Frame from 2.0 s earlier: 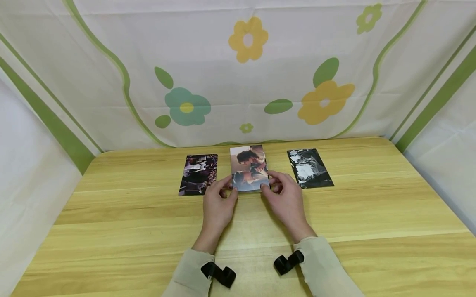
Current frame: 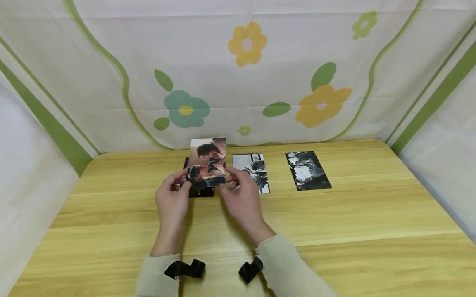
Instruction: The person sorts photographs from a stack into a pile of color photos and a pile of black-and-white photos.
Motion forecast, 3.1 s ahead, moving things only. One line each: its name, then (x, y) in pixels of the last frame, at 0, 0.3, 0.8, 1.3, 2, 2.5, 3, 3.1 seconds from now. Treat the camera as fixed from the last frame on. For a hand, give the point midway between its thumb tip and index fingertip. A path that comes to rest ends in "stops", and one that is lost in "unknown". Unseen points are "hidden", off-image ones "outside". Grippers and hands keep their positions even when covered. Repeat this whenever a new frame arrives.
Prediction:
color photo of a couple in warm tones: (207, 160) (193, 164) (197, 175) stops
left hand: (186, 177) (173, 179) (176, 187) (177, 188) (176, 188) (182, 181) (204, 182) (208, 183)
right hand: (222, 179) (208, 179) (208, 188) (209, 189) (208, 189) (234, 183) (266, 177) (268, 177)

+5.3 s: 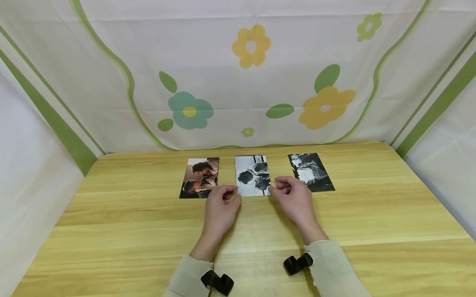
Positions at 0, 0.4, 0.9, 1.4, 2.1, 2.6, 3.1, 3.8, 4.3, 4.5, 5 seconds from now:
left hand: (238, 194) (240, 193) (240, 192) (240, 192) (239, 191) (238, 191) (238, 192) (239, 192) (239, 189) (238, 185) (237, 183)

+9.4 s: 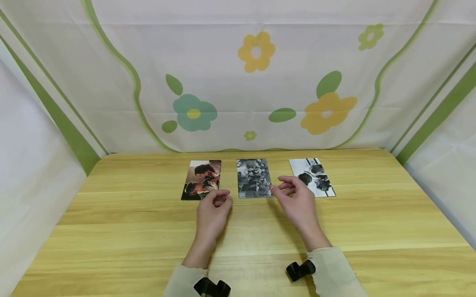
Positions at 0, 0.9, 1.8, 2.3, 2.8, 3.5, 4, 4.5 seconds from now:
left hand: (229, 197) (241, 195) (243, 196) (243, 195) (242, 195) (242, 194) (239, 186) (234, 180)
right hand: (275, 183) (270, 188) (264, 191) (264, 191) (264, 191) (266, 190) (270, 180) (271, 176)

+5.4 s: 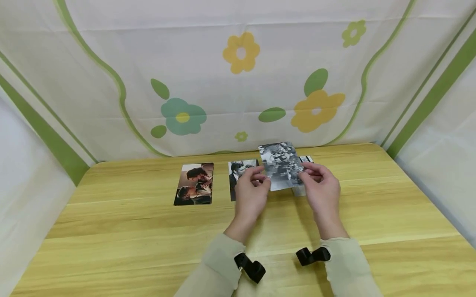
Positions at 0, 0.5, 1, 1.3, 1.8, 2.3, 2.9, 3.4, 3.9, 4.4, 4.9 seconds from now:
black-and-white photo of a crowd: (282, 166) (310, 162) (307, 173) (303, 175) stops
left hand: (269, 174) (298, 169) (297, 180) (296, 185) (295, 184) (274, 184) (216, 195) (222, 196) (228, 197) (232, 195) (236, 192)
right hand: (303, 169) (332, 167) (329, 174) (326, 178) (326, 179) (304, 172) (268, 179) (269, 183) (268, 185) (261, 190) (258, 192)

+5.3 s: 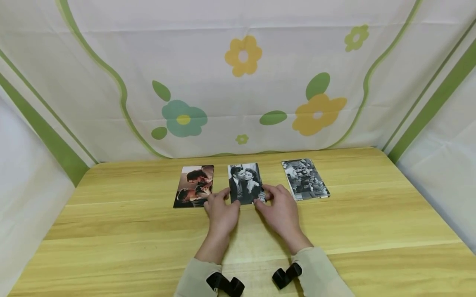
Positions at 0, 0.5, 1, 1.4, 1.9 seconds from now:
black-and-white portrait photo of a couple: (246, 184) (243, 185) (243, 183) (243, 183) (245, 172)
left hand: (233, 197) (232, 196) (232, 193) (228, 190) (228, 182)
right hand: (259, 194) (257, 195) (257, 196) (257, 193) (262, 181)

